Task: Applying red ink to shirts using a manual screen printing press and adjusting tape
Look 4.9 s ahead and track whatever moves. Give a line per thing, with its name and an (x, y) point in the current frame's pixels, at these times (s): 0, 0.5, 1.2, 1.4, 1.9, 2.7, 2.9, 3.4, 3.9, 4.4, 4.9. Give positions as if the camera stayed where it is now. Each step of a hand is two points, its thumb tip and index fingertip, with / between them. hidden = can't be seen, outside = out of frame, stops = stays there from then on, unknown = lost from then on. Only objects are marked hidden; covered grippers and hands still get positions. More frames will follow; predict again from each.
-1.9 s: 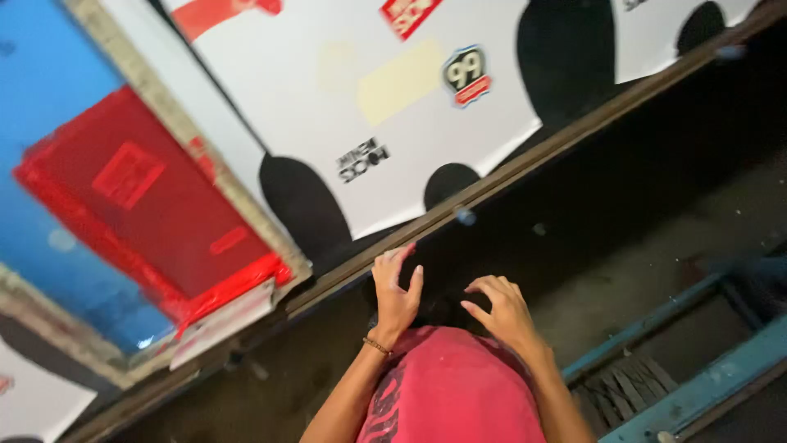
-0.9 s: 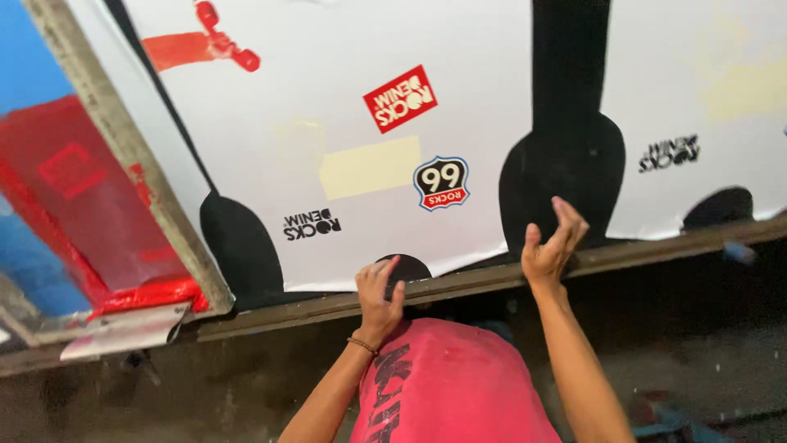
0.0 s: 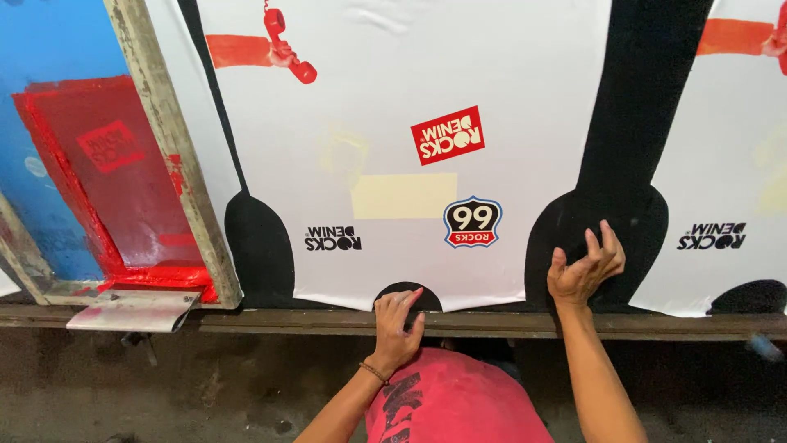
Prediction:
left hand: (421, 312)/(421, 291) (418, 307)/(421, 289) (417, 307)/(426, 295) (417, 307)/(426, 295) (416, 306)/(422, 292) (444, 281)/(456, 256) (454, 280)/(466, 252) (474, 266)/(486, 237) (473, 269)/(485, 237) (469, 269)/(482, 241) (477, 293)/(484, 276)
right hand: (562, 252)/(588, 234) (559, 248)/(585, 231) (558, 248)/(583, 232) (558, 248)/(584, 232) (555, 249)/(580, 232) (561, 262)/(580, 247) (568, 264)/(572, 253) (547, 266)/(558, 247) (540, 265)/(546, 244) (548, 263)/(549, 243) (552, 278)/(548, 263)

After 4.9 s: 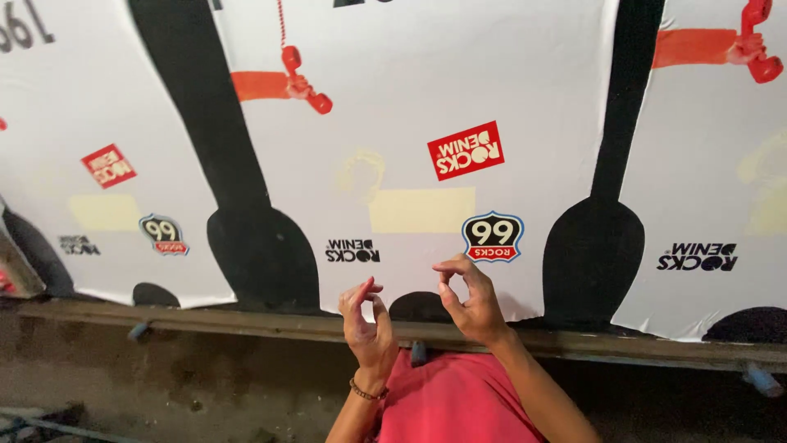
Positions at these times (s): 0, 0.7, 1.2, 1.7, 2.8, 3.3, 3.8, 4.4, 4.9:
left hand: (373, 299)/(372, 283) (409, 383)/(414, 362) (385, 353)/(401, 334) (389, 321)/(404, 314) (406, 287)/(419, 282) (392, 321)/(410, 315) (418, 396)/(430, 396) (455, 409)/(475, 412) (471, 380)/(488, 388)
right hand: (442, 283)/(435, 269) (490, 362)/(480, 349) (485, 338)/(472, 323) (471, 310)/(459, 297) (462, 277)/(455, 274) (460, 298)/(450, 298) (492, 374)/(479, 373) (545, 394)/(533, 392) (557, 358)/(546, 359)

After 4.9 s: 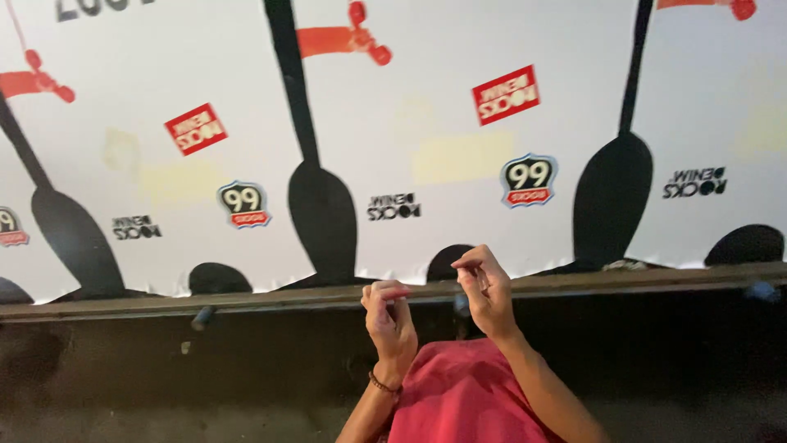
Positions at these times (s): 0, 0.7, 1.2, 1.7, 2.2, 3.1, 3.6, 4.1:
left hand: (397, 295)/(408, 296) (385, 294)/(397, 292) (381, 293)/(396, 292) (365, 299)/(380, 296) (387, 306)/(395, 301) (399, 279)/(412, 277) (439, 261)/(453, 250) (412, 238)/(429, 231)
right hand: (463, 269)/(455, 270) (457, 267)/(446, 265) (450, 266)/(440, 265) (446, 265)/(428, 268) (449, 290)/(434, 288) (467, 260)/(458, 261) (509, 227)/(497, 231) (495, 224)/(484, 223)

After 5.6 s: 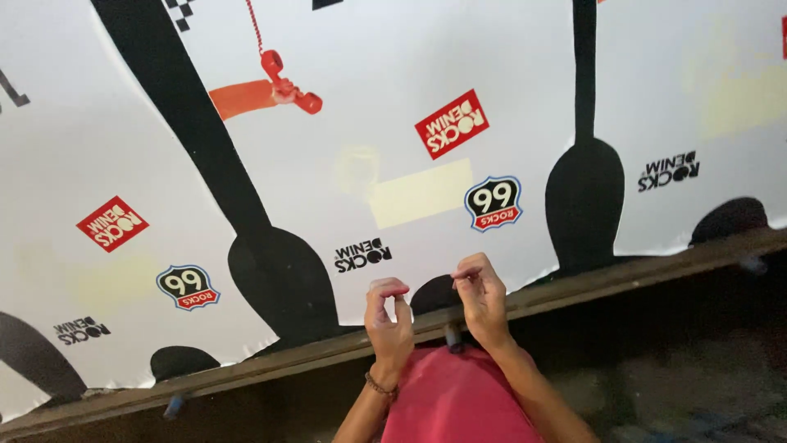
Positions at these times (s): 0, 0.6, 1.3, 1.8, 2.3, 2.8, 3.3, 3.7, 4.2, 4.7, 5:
left hand: (396, 297)/(406, 295) (415, 286)/(423, 284) (430, 279)/(429, 284) (445, 316)/(442, 313) (478, 379)/(477, 386) (522, 401)/(523, 406) (491, 388)/(492, 394) (442, 369)/(442, 370) (451, 317)/(447, 322) (447, 273)/(446, 276) (442, 263)/(443, 264)
right hand: (462, 275)/(454, 281) (474, 252)/(471, 254) (459, 256)/(459, 257) (450, 306)/(448, 301) (480, 370)/(478, 366) (531, 396)/(523, 394) (501, 383)/(494, 382) (452, 365)/(445, 365) (455, 310)/(448, 313) (453, 269)/(446, 271) (451, 258)/(447, 259)

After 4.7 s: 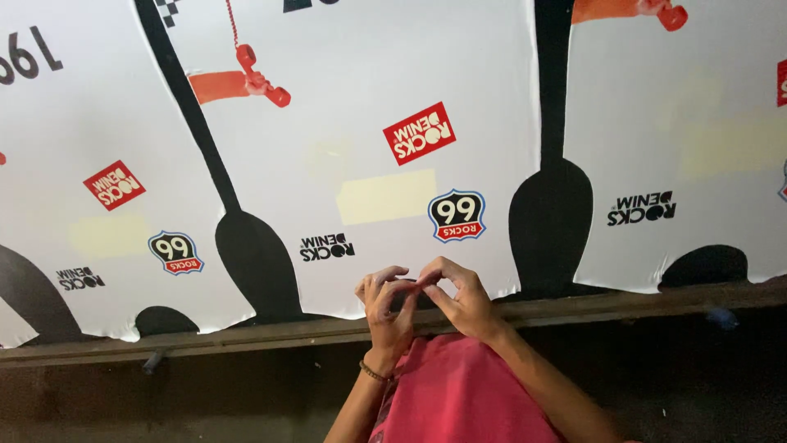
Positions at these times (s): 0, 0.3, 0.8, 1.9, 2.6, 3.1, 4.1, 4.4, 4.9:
left hand: (418, 286)/(416, 289) (415, 276)/(416, 277) (416, 266)/(417, 266) (418, 265)/(420, 264) (419, 265)/(421, 265) (423, 265)/(422, 263) (424, 262)/(419, 269) (424, 263)/(421, 267) (424, 264)/(423, 262)
right hand: (424, 283)/(417, 284) (424, 272)/(420, 273) (427, 266)/(423, 264) (429, 266)/(425, 262) (428, 265)/(424, 261) (430, 265)/(425, 261) (429, 265)/(427, 256) stops

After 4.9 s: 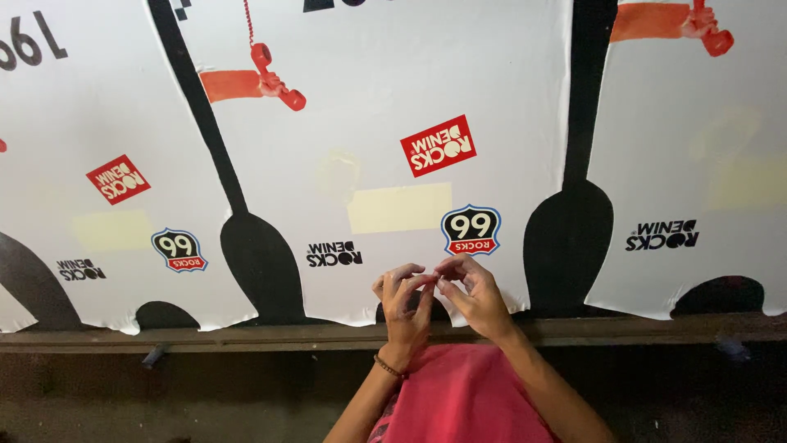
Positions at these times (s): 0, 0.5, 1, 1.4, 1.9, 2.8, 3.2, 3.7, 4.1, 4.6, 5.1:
left hand: (435, 281)/(435, 279) (434, 279)/(432, 285) (436, 278)/(432, 286) (435, 280)/(434, 283) (434, 283)/(433, 285) (411, 314)/(408, 316) (423, 310)/(424, 312) (426, 300)/(431, 300) (389, 291)/(388, 292) (359, 279)/(361, 280) (353, 275)/(356, 271)
right hand: (440, 281)/(437, 269) (440, 280)/(437, 269) (441, 280)/(438, 270) (441, 281)/(438, 271) (439, 282)/(437, 271) (420, 312)/(418, 304) (434, 310)/(431, 301) (437, 300)/(435, 293) (400, 289)/(396, 283) (370, 277)/(364, 270) (362, 272)/(358, 266)

